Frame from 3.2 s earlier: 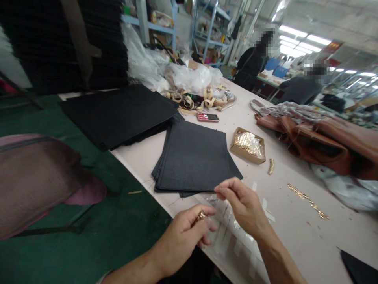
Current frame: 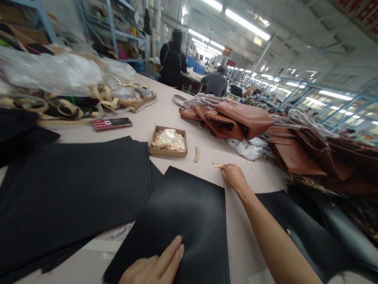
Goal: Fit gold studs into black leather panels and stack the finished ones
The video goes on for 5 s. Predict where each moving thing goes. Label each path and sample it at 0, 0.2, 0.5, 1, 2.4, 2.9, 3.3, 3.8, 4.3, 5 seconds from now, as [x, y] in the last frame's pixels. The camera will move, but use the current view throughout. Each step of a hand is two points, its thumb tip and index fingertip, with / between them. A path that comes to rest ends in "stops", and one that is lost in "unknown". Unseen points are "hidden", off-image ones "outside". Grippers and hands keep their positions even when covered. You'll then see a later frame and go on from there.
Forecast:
black leather panel: hidden [180, 234] [178, 239] [175, 242] [180, 229] [277, 212] [274, 216] [269, 222] stops
right hand: [223, 169]/[222, 171] [223, 170]/[223, 170] [219, 175]/[218, 174] [183, 246]/[180, 253] [219, 221]/[220, 208] [323, 231]/[321, 211] unknown

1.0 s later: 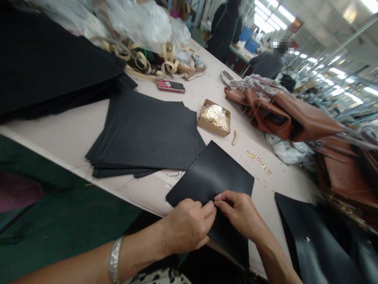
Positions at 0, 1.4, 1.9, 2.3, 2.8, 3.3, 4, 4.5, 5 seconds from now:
black leather panel: [214, 196] [216, 189] [309, 214] [304, 216] [299, 218] stops
black leather panel: [151, 134] [151, 134] [151, 134] [151, 134] [151, 134] [151, 134] [151, 134] [152, 136] [156, 179]
handful of gold studs: hidden hidden hidden [219, 225] [208, 225] [195, 218] [156, 205] [133, 198] hidden
left hand: [208, 236]/[215, 211] [204, 214]/[218, 213] unknown
right hand: [218, 202]/[214, 205] [250, 198]/[250, 189] [363, 248]/[365, 233] unknown

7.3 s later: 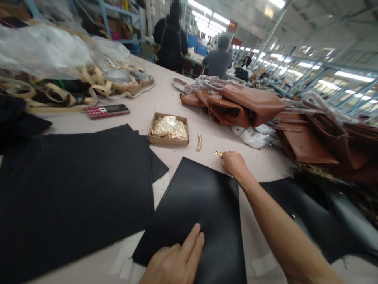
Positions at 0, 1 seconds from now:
left hand: [187, 276]/[202, 238] outside/[203, 249]
right hand: [224, 159]/[222, 159] [201, 232]/[199, 238]

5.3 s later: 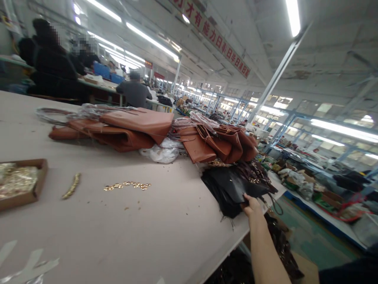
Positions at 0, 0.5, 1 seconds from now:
black leather panel: [235, 185] [232, 185] [235, 196]
right hand: [249, 185]/[246, 185] [244, 191]/[243, 193] [215, 234]/[219, 224]

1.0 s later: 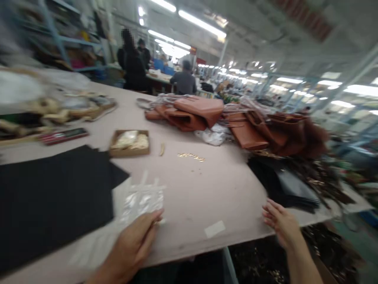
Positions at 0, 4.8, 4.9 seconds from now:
black leather panel: [53, 201] [152, 213] [152, 215]
left hand: [161, 227]/[167, 213] [147, 267]/[158, 231] [150, 269]/[159, 231]
right hand: [263, 208]/[265, 203] [200, 163]/[199, 161] [198, 164]/[199, 162]

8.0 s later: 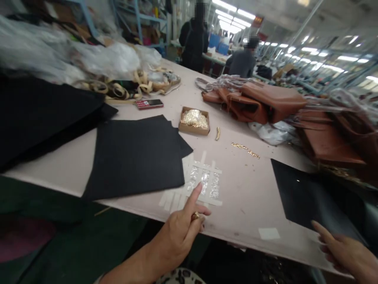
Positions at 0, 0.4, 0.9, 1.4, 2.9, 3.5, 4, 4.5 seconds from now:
black leather panel: [136, 158] [136, 158] [136, 158] [136, 158] [129, 197] [198, 180] hidden hidden
handful of gold studs: [196, 215] [186, 208] [167, 202] [149, 197] hidden hidden hidden hidden
left hand: [199, 216]/[201, 185] [187, 210]/[187, 179] [174, 210]/[170, 178] [149, 203]/[150, 175] [125, 220]/[119, 262] [165, 212]/[186, 178] unknown

